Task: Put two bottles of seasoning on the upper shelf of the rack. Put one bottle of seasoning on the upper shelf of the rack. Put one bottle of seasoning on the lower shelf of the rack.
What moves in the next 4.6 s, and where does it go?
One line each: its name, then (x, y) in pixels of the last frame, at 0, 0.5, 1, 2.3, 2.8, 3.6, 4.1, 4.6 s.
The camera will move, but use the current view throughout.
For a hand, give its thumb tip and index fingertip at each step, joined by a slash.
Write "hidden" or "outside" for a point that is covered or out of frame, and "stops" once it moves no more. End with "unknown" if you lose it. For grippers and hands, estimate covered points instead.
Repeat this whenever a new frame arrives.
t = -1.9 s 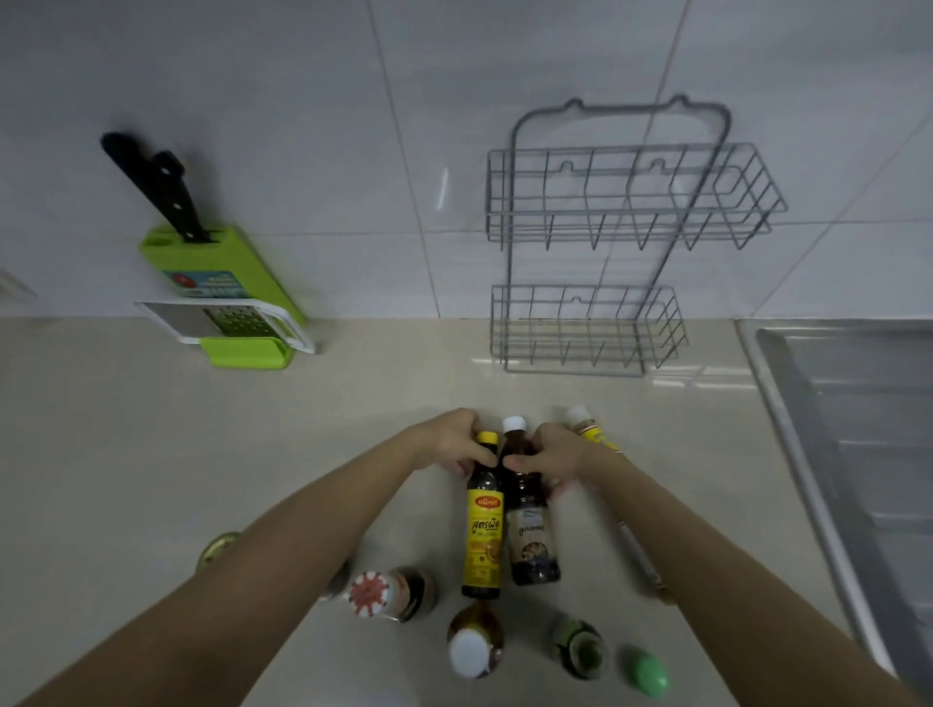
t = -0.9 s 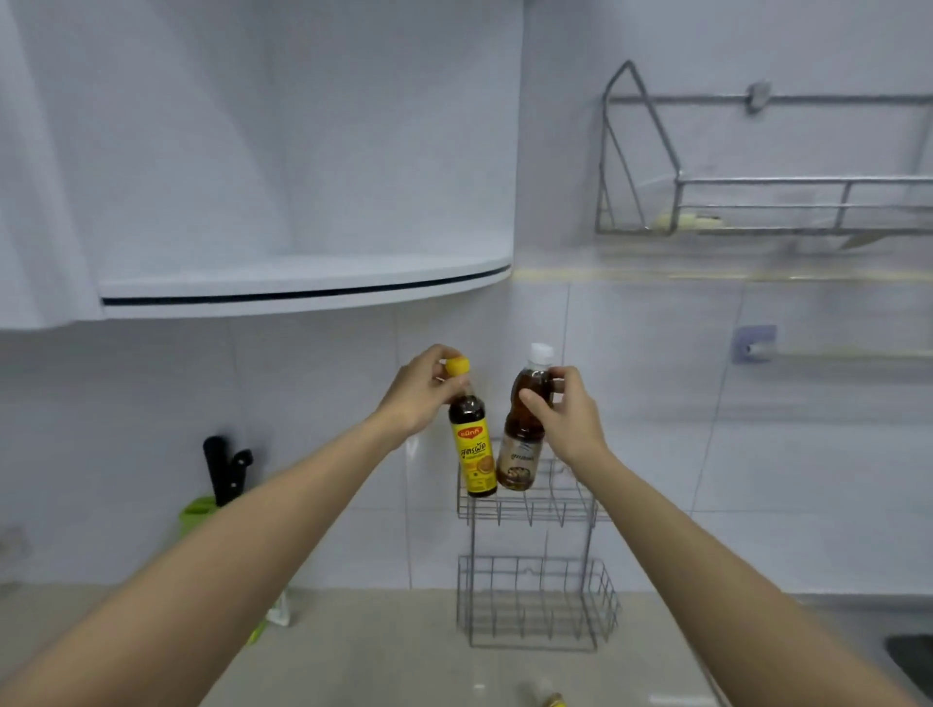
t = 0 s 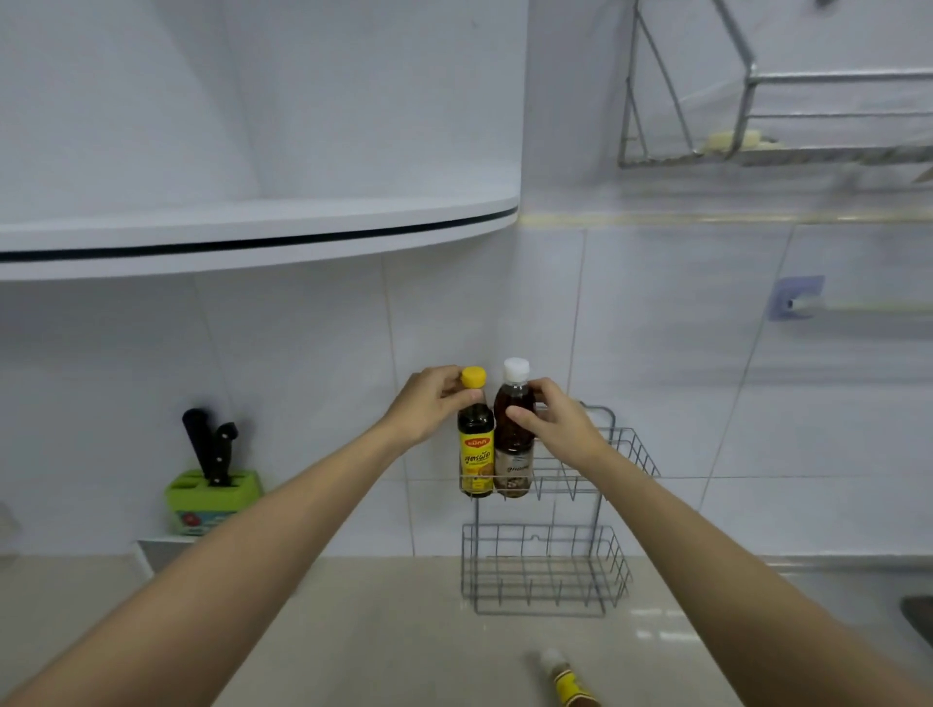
tall light-brown sauce bottle: (576, 692) (576, 692) (576, 692) (609, 502) (574, 412) (553, 417) stops
left hand: (480, 395)/(480, 385) (451, 488)/(446, 434) (459, 497)/(472, 456) (469, 505)/(483, 463) (459, 509)/(477, 452) (436, 528)/(431, 480) outside outside
right hand: (510, 408)/(517, 391) (552, 469)/(556, 457) (562, 687)/(586, 665) (609, 415)/(615, 411) (583, 361)/(596, 353) (587, 408)/(607, 396) outside outside

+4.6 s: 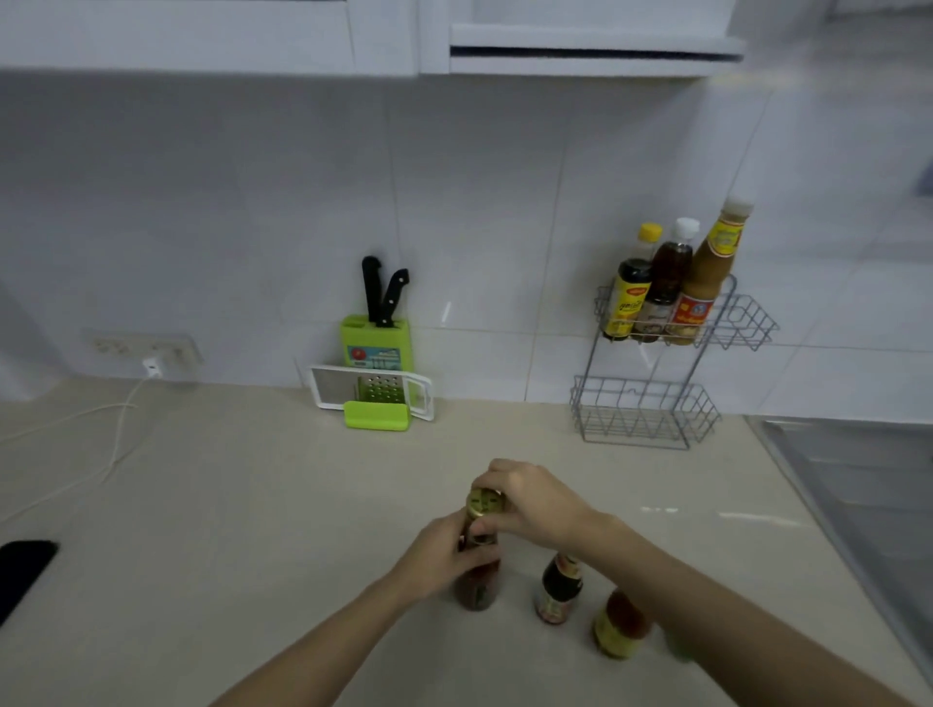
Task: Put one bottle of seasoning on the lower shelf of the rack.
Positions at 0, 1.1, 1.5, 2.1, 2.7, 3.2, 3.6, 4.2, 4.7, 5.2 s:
gold-capped ketchup bottle: (478, 558) (591, 442) (635, 412) (682, 380) (675, 403) (682, 398) (643, 382) (617, 377) stops
left hand: (501, 550)/(488, 535) (631, 404)/(627, 390) (686, 359)/(678, 369) (748, 310)/(734, 328) (728, 347)/(708, 348) (574, 405)/(575, 410) (587, 401)/(597, 409) (585, 375)/(600, 389) (585, 376)/(593, 386) (587, 374)/(590, 386)
right hand: (470, 527)/(473, 490) (599, 362)/(599, 361) (677, 319)/(647, 311) (710, 251)/(711, 269) (689, 315)/(670, 318) (742, 389)/(728, 411) (671, 366)/(674, 368) (608, 365)/(609, 363) (606, 357)/(604, 362) (607, 368)/(610, 364)

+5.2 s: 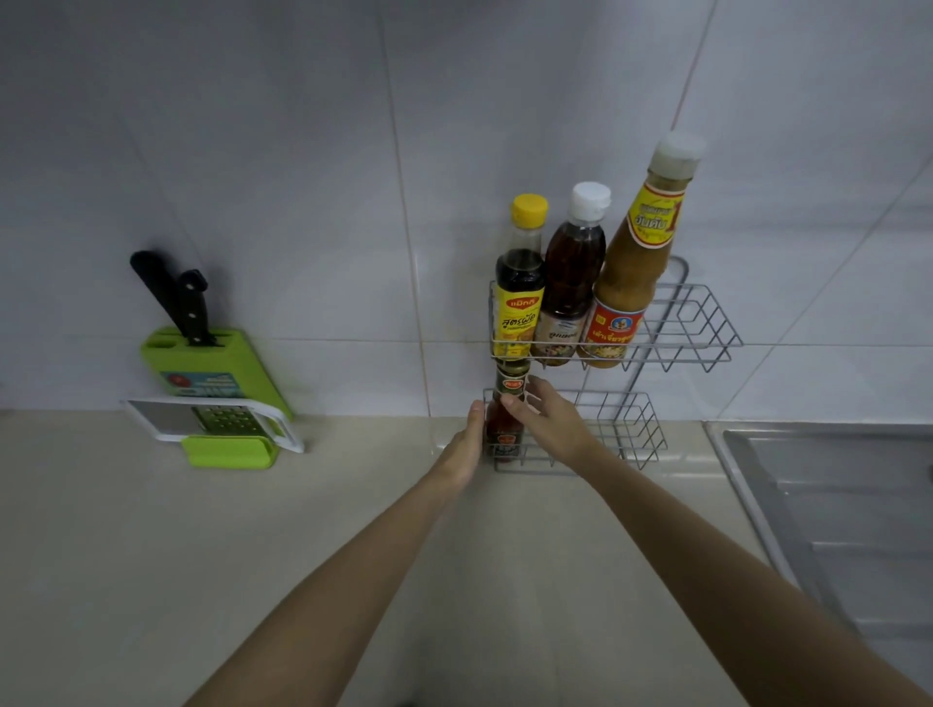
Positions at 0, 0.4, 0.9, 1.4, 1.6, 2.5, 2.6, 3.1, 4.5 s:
dark sauce bottle with red-and-white cap: outside outside outside outside outside (518, 653) (535, 641) (617, 488) (555, 412)
left hand: (481, 402)/(496, 409) (407, 558)/(417, 551) outside (388, 691)/(401, 638) (412, 663)/(429, 602) (545, 482)/(548, 449) (546, 477)/(556, 451) (494, 491)/(493, 479) (517, 403)/(505, 377)
right hand: (505, 398)/(518, 383) (495, 533)/(503, 544) outside (349, 643)/(348, 583) (352, 614)/(402, 543) (505, 411)/(534, 397) (528, 426)/(526, 393) (664, 426)/(657, 438) (542, 388)/(550, 389)

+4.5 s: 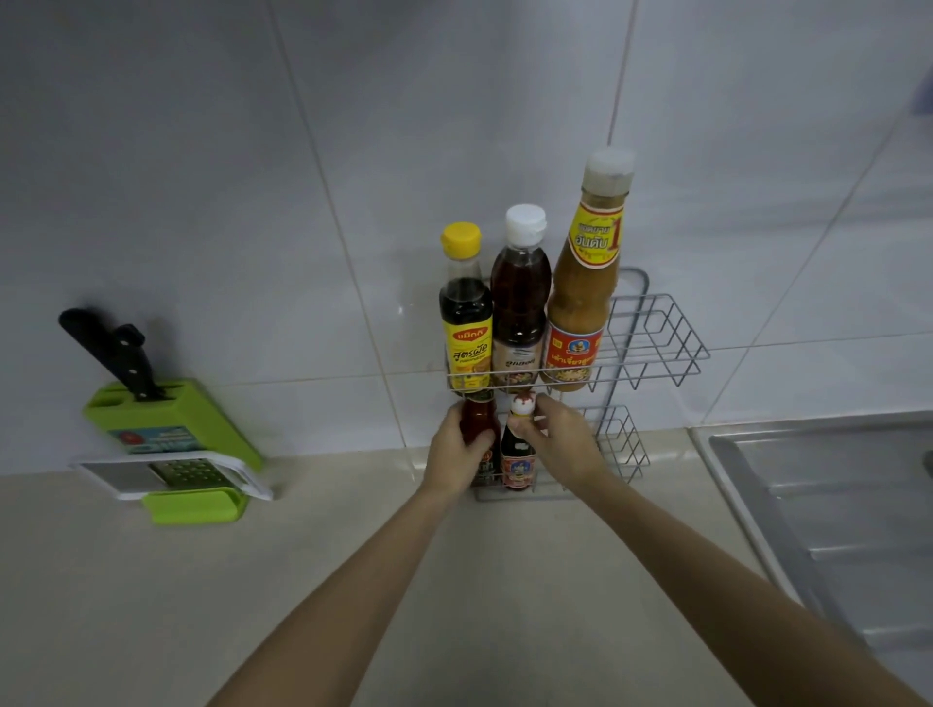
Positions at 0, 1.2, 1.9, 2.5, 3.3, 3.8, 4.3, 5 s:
orange chili sauce bottle with yellow label: outside outside outside (488, 647) (543, 554) (555, 525) (530, 538) (552, 562)
left hand: (489, 430)/(476, 403) (450, 534)/(435, 492) outside (482, 668)/(514, 568) (528, 527)/(556, 464) (549, 504)/(557, 443) (510, 476)/(551, 448) (523, 486)/(568, 463)
right hand: (511, 415)/(521, 414) (550, 494)/(564, 474) outside (482, 472)/(434, 447) (496, 291)/(498, 327) (507, 279)/(540, 316) (488, 287)/(500, 321) (532, 293)/(546, 320)

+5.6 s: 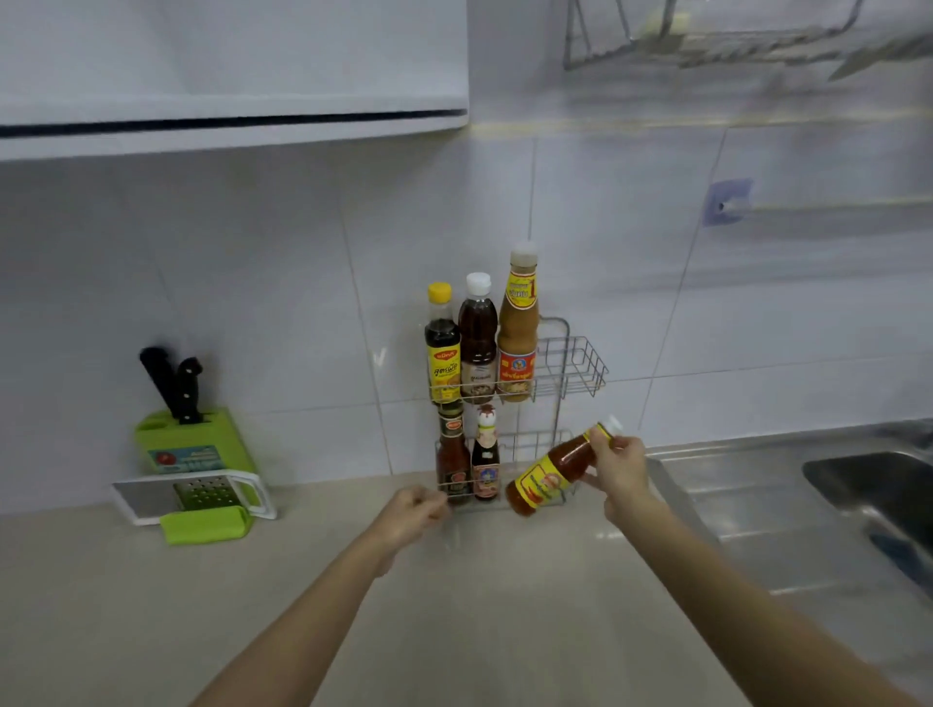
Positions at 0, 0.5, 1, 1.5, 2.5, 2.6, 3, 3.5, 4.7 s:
orange chili sauce bottle with yellow label: (560, 468) (562, 442) (519, 450) stops
small green-labelled bottle: hidden hidden hidden hidden outside outside outside outside (532, 681)
green bottle cap: hidden hidden hidden hidden outside (597, 682) (554, 619) (551, 607) (523, 566)
left hand: (450, 495)/(449, 505) (439, 466)/(449, 468) (434, 457)/(447, 457) (420, 458)/(422, 472) outside outside outside/(535, 677) outside/(536, 658) (553, 653)/(540, 614)
right hand: (595, 431)/(603, 444) (587, 421)/(597, 429) (526, 428)/(531, 420) (512, 449)/(526, 434) outside (590, 702)/(598, 668) (555, 641)/(537, 595) (529, 621)/(549, 590) (515, 555)/(503, 544)

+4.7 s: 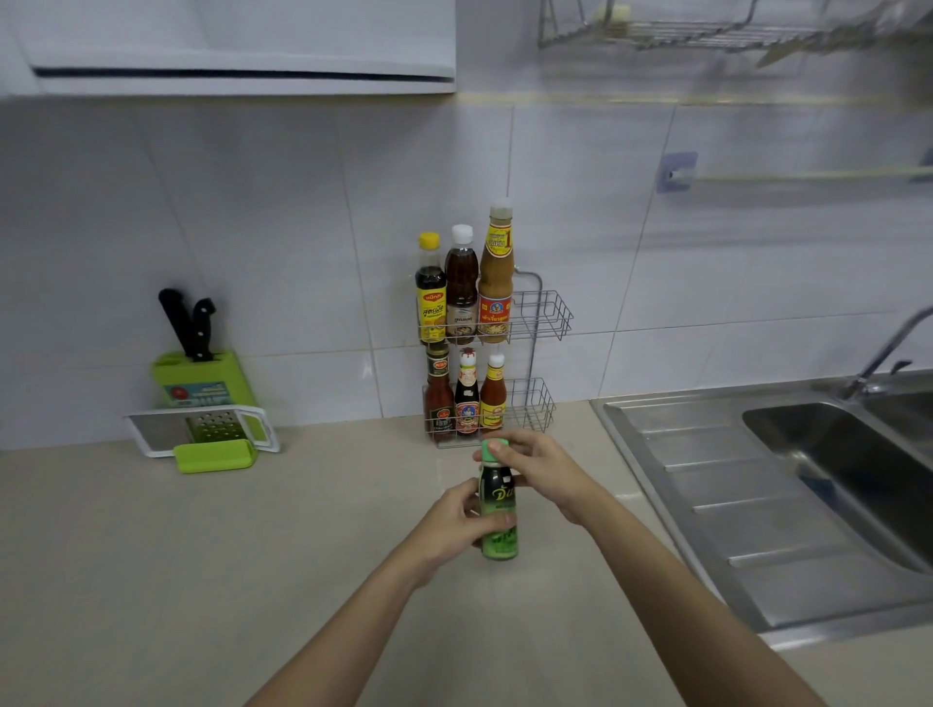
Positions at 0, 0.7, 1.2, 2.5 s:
small green-labelled bottle: (497, 506) (498, 483) (490, 458) (515, 398)
green bottle cap: (494, 450) (488, 428) (489, 408) (520, 378)
left hand: (516, 517)/(508, 495) (510, 493)/(509, 481) (506, 467)/(497, 455) (426, 401)/(429, 403)
right hand: (488, 443)/(479, 441) (482, 421)/(477, 421) (484, 412)/(487, 405) (516, 391)/(523, 387)

